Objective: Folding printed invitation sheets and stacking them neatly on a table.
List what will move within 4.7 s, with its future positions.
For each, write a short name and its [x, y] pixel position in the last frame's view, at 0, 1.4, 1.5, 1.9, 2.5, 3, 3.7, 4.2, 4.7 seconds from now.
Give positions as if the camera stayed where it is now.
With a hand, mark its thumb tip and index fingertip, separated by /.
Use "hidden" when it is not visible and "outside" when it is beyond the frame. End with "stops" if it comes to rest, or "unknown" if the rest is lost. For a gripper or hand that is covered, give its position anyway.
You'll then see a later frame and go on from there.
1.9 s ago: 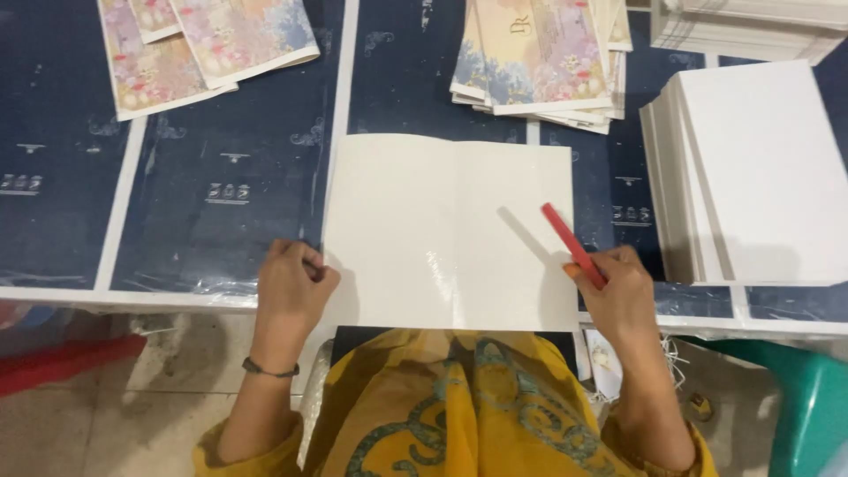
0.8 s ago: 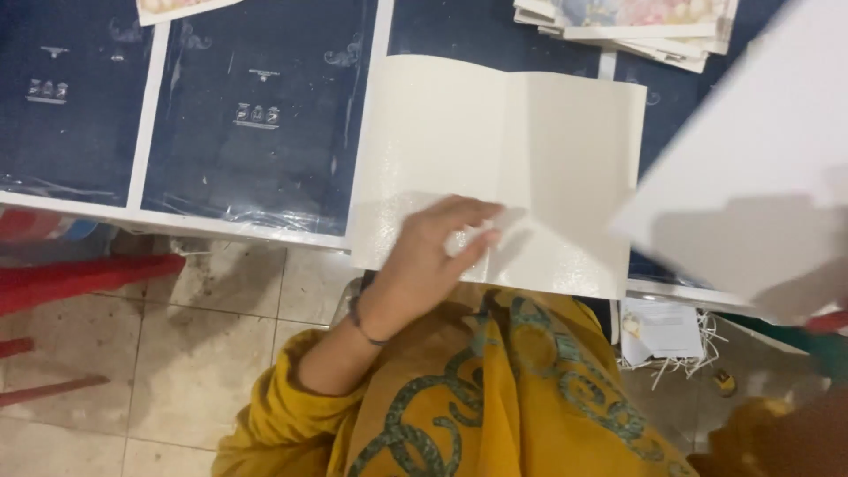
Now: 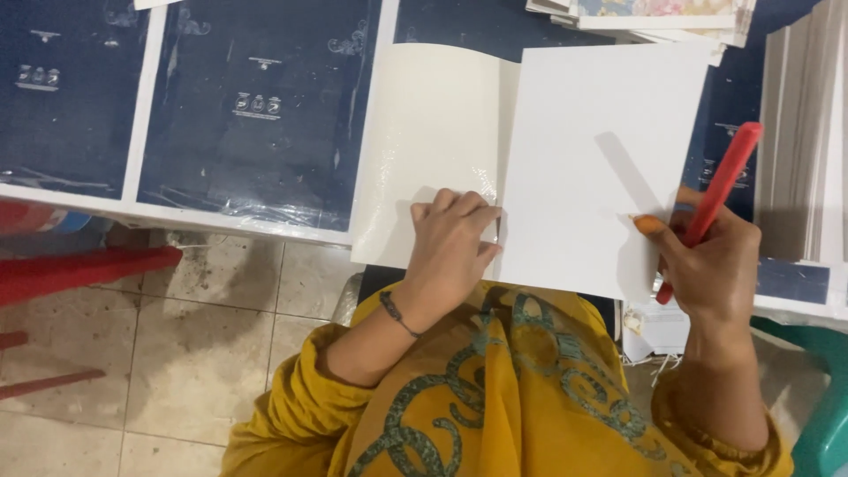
red folding stick: [709, 209] [653, 188] [606, 223] [603, 208] [539, 56] [635, 141] [715, 213] [707, 211] [675, 206]
floral invitation sheet: [496, 162] [554, 163] [550, 163] [548, 166] [542, 178] [570, 163] outside stops
left hand: [498, 250]/[501, 220] [565, 248]/[575, 199] [572, 256]/[576, 201] [569, 268]/[581, 212] [524, 288]/[547, 260] [512, 206]/[490, 165] outside outside [422, 31]/[423, 10]
right hand: [640, 217]/[662, 203] [601, 233]/[629, 202] [582, 263]/[610, 209] [606, 244]/[612, 209] [570, 51]/[530, 60] [651, 174]/[651, 139] [713, 203]/[680, 202] [691, 202]/[671, 202] [694, 186]/[614, 184]

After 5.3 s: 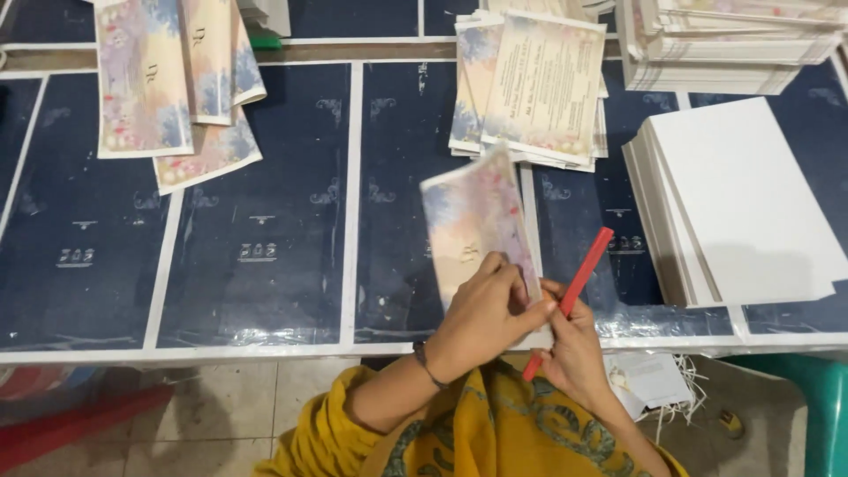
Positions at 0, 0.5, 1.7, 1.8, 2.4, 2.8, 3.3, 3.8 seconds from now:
red folding stick: [570, 299] [609, 278] [728, 326] [743, 333] [622, 273] [609, 257] [584, 264] [576, 258]
floral invitation sheet: [482, 245] [499, 262] [474, 257] [460, 257] [457, 256] [469, 258] [465, 261] [453, 258]
white card insert: [745, 199] [745, 199] [656, 222] [648, 224] [525, 254] [530, 256] [529, 261] [516, 257]
left hand: [550, 302]/[521, 306] [400, 290]/[398, 277] [414, 293]/[415, 278] [469, 303]/[469, 278] [473, 324]/[468, 302] [470, 323]/[470, 289] [488, 354]/[499, 317] [374, 357]/[375, 326]
right hand: [548, 295]/[539, 287] [572, 311]/[589, 285] unknown

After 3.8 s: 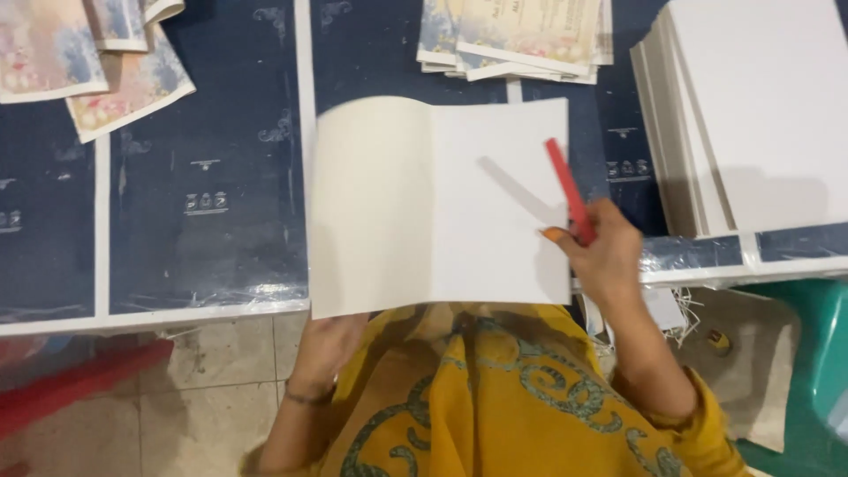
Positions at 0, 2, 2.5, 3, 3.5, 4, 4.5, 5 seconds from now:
red folding stick: [571, 196] [509, 213] [650, 212] [651, 215] [650, 218] [654, 222] [554, 232] [570, 254]
floral invitation sheet: [432, 205] [482, 202] [500, 206] outside outside stops
floral invitation sheet: [135, 90] [135, 90] [135, 90] [135, 90] [109, 85] [130, 48] [427, 111] [477, 218]
left hand: [352, 317]/[352, 284] [426, 251]/[398, 223] [448, 232]/[456, 213] outside [222, 46]/[194, 40] outside/[140, 11] [337, 188]/[335, 180] [404, 260]/[407, 250]
right hand: [549, 236]/[575, 225] [483, 212]/[492, 214] [652, 201]/[625, 216] [642, 201]/[617, 207] [634, 212]/[620, 204] [631, 221]/[621, 209] [533, 238]/[515, 213] [540, 252]/[547, 246]

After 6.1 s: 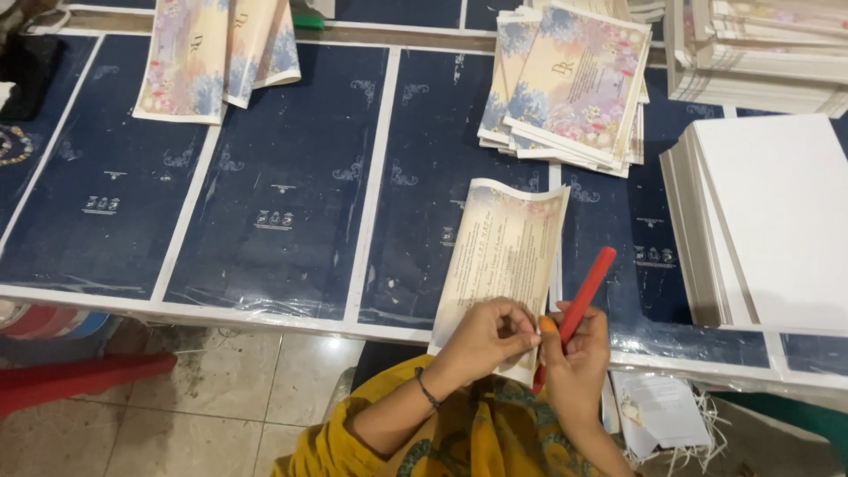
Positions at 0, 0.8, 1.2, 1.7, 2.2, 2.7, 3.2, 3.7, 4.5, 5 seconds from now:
red folding stick: [575, 315] [627, 283] [672, 259] outside [792, 241] [660, 284] [649, 291] [620, 265] [609, 266] [594, 284]
floral invitation sheet: [501, 272] [493, 250] [486, 269] [492, 271] [472, 259] [450, 253] [469, 253] [495, 256] [492, 257] [532, 247]
white card insert: [782, 219] [782, 219] [782, 219] [782, 217] [681, 232] [554, 251] [555, 258] [550, 263] [546, 265] hidden
left hand: [539, 338]/[529, 338] [372, 282]/[367, 274] [358, 308]/[362, 293] [352, 291]/[350, 284] [477, 309]/[482, 287] [492, 327]/[484, 290] [490, 330]/[486, 293] [482, 328]/[486, 296] [394, 346]/[397, 304] [542, 314]/[533, 264]
right hand: [546, 321]/[560, 309] [610, 316]/[626, 295] [655, 298]/[681, 310] [822, 225]/outside unknown

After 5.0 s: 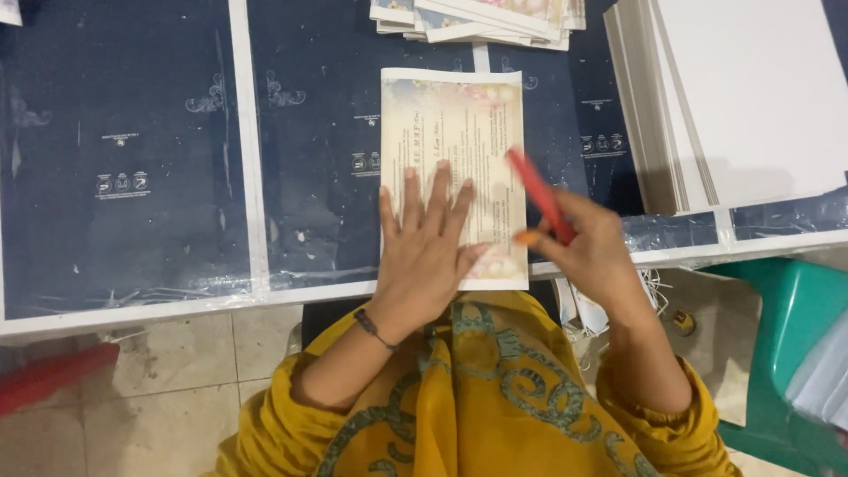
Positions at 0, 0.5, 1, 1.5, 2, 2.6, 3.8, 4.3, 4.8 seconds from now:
red folding stick: [541, 196] [537, 208] [588, 176] [414, 228] [415, 236] [412, 231] [383, 90] [521, 119] [684, 95]
floral invitation sheet: [453, 179] [452, 176] [379, 177] [400, 250] [399, 256] [400, 253] [408, 204] [412, 205] [566, 65]
left hand: [487, 244]/[470, 186] [501, 283]/[483, 207] [348, 293]/[320, 252] [370, 317]/[375, 329] [366, 319]/[386, 326] [384, 330]/[386, 315] [463, 318]/[492, 288] [418, 296]/[405, 253] [382, 274]/[367, 229]
right hand: [515, 236]/[528, 197] [516, 247]/[525, 217] [549, 199]/[552, 185] [378, 253]/[361, 190] [376, 257]/[356, 198] [380, 251]/[362, 193] [380, 75]/[431, 84] [551, 156]/[531, 121] [632, 98]/[622, 106]

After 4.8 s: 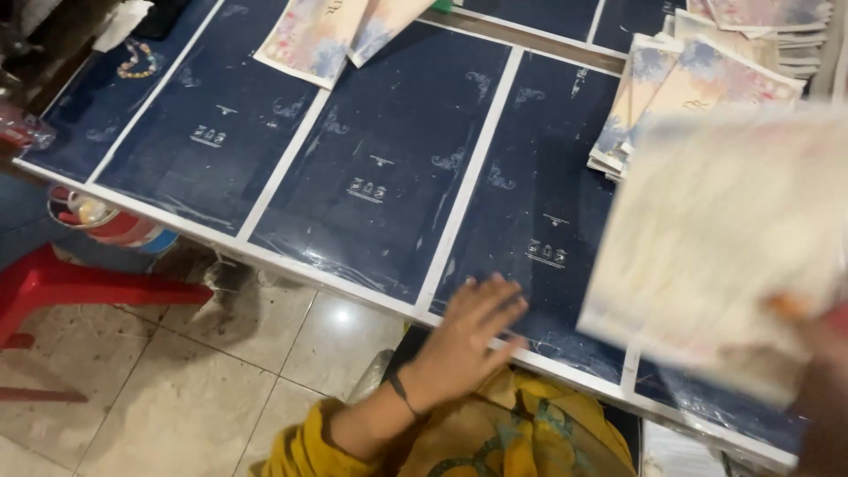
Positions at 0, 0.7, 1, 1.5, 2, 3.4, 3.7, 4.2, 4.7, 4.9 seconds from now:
red folding stick: [835, 318] [681, 351] [674, 345] [652, 363] [610, 373] outside outside outside [832, 418] [769, 405]
floral invitation sheet: [722, 245] [696, 152] stops
floral invitation sheet: [387, 24] outside outside [619, 300] [574, 316] [570, 311] [568, 310] [580, 310] [569, 311] [544, 293]
white card insert: outside outside outside outside outside outside outside outside [730, 323] [665, 312]
left hand: [527, 343]/[532, 301] [426, 55]/[411, 29] [432, 18]/[419, 4] [516, 252]/[517, 256] [573, 380]/[554, 360] [407, 272]/[402, 270] [418, 276]/[414, 273] [441, 287]/[436, 283] [557, 357]/[558, 324] [547, 361]/[552, 339]
right hand: [775, 298]/[762, 301] [675, 359]/[694, 351] [676, 357]/[691, 351] [650, 340]/[616, 315] [578, 355]/[574, 343] outside outside outside [806, 384]/[825, 377] [695, 366]/[722, 359]

